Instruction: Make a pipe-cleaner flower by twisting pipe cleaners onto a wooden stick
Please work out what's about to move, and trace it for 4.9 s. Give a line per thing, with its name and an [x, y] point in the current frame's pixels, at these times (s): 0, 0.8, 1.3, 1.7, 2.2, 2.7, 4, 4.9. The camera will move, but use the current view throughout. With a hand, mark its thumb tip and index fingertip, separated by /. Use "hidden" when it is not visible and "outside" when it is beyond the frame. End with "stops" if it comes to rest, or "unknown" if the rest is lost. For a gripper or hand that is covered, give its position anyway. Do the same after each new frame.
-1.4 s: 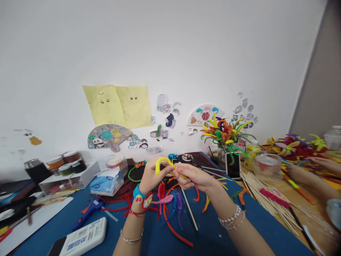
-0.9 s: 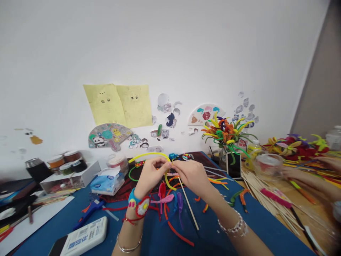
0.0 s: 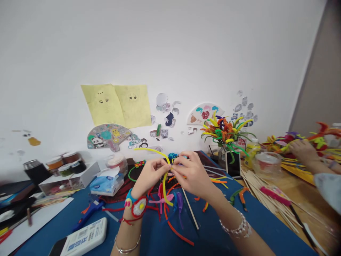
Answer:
yellow pipe cleaners twisted together: [168, 165] [178, 170] [172, 162] [167, 167] [167, 164] [170, 164] [176, 169] [181, 160]
left hand: [171, 165]/[169, 171] [174, 171]/[178, 166] [171, 165]/[170, 170] [168, 162]/[167, 170] [168, 161]/[167, 168] [173, 162]/[173, 164] [173, 163]/[174, 165] [183, 164]/[182, 154]
right hand: [175, 170]/[172, 172] [181, 170]/[179, 178] [176, 168]/[173, 171] [171, 169]/[171, 170] [173, 165]/[173, 168] [175, 163]/[174, 164] [176, 165]/[176, 166] [182, 155]/[182, 156]

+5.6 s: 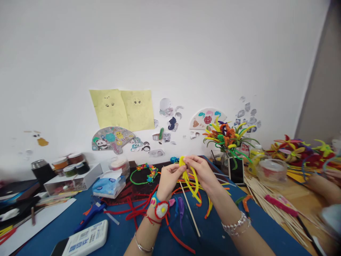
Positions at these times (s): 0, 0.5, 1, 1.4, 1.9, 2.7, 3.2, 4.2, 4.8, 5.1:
left hand: [186, 167]/[188, 169] [185, 165]/[186, 172] [182, 163]/[183, 166] [178, 162]/[184, 168] [181, 165]/[183, 166] [185, 167]/[182, 165] [186, 171]/[187, 171] [191, 169]/[193, 174] [187, 167]/[190, 175] [179, 164]/[181, 169]

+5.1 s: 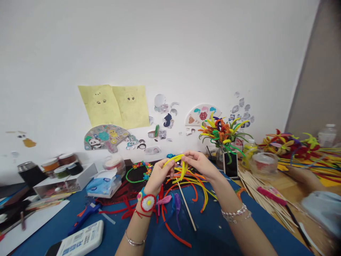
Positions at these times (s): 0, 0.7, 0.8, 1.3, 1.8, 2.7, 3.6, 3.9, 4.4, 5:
yellow pipe cleaners twisted together: [180, 160] [175, 161] [174, 162] [173, 164] [173, 163] [172, 161] [170, 166] [172, 169] [180, 172] [176, 169]
left hand: [174, 161]/[176, 167] [161, 163]/[162, 156] [166, 163]/[167, 159] [170, 164]/[171, 165] [172, 163]/[174, 165] [173, 163]/[176, 161] [169, 164]/[168, 169] [169, 166]/[168, 167] [172, 169]/[176, 168] [169, 170]/[171, 171]
right hand: [183, 159]/[183, 158] [180, 157]/[179, 160] [179, 158]/[177, 161] [178, 162]/[172, 163] [179, 163]/[177, 166] [180, 161]/[178, 165] [175, 161]/[173, 164] [173, 160]/[173, 163] [179, 160]/[178, 169] [174, 172]/[175, 172]

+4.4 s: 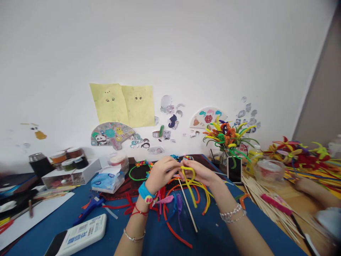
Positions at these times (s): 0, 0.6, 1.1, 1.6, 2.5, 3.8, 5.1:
yellow pipe cleaners twisted together: [186, 172] [182, 169] [177, 165] [177, 160] [173, 160] [173, 161] [179, 167]
left hand: [179, 168]/[182, 168] [176, 169]/[178, 170] [174, 165]/[175, 160] [174, 159]/[173, 153] [170, 156]/[170, 155] [174, 159]/[171, 163] [179, 161]/[178, 160]
right hand: [186, 160]/[184, 169] [180, 171]/[181, 171] [183, 167]/[181, 167] [182, 164]/[177, 163] [185, 161]/[175, 162] [175, 166]/[176, 165] [184, 171]/[181, 171]

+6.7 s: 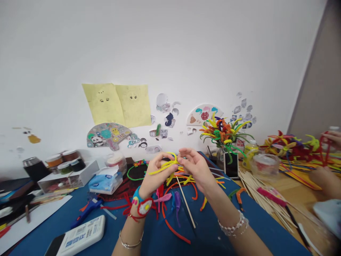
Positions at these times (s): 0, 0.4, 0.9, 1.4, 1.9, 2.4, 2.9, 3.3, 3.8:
yellow pipe cleaners twisted together: [173, 162] [172, 164] [175, 162] [174, 171] [173, 184] [177, 177] [178, 167] [177, 161] [180, 172]
left hand: [176, 164]/[173, 161] [173, 168]/[173, 163] [170, 167]/[176, 163] [174, 174]/[175, 172] [174, 191]/[169, 193] [170, 182]/[173, 181] [175, 173]/[177, 171] [176, 168]/[175, 165] [178, 175]/[177, 177]
right hand: [180, 160]/[179, 154] [181, 167]/[174, 165] [183, 162]/[177, 163] [186, 173]/[179, 174] [181, 179]/[180, 186] [181, 172]/[181, 175] [184, 167]/[181, 167] [184, 166]/[179, 164] [181, 165]/[176, 164]

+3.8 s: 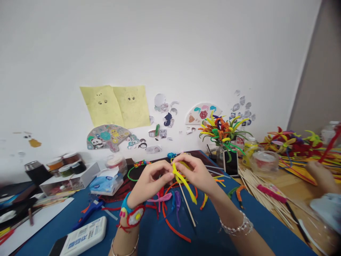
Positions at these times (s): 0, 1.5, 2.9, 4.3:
yellow pipe cleaners twisted together: [176, 172] [176, 164] [167, 171] [169, 166]
left hand: [174, 174]/[174, 177] [168, 166]/[168, 168] [164, 164]/[160, 175] [170, 165]/[174, 172]
right hand: [177, 165]/[173, 164] [177, 161]/[176, 162] [170, 175]/[169, 172] [170, 164]/[173, 163]

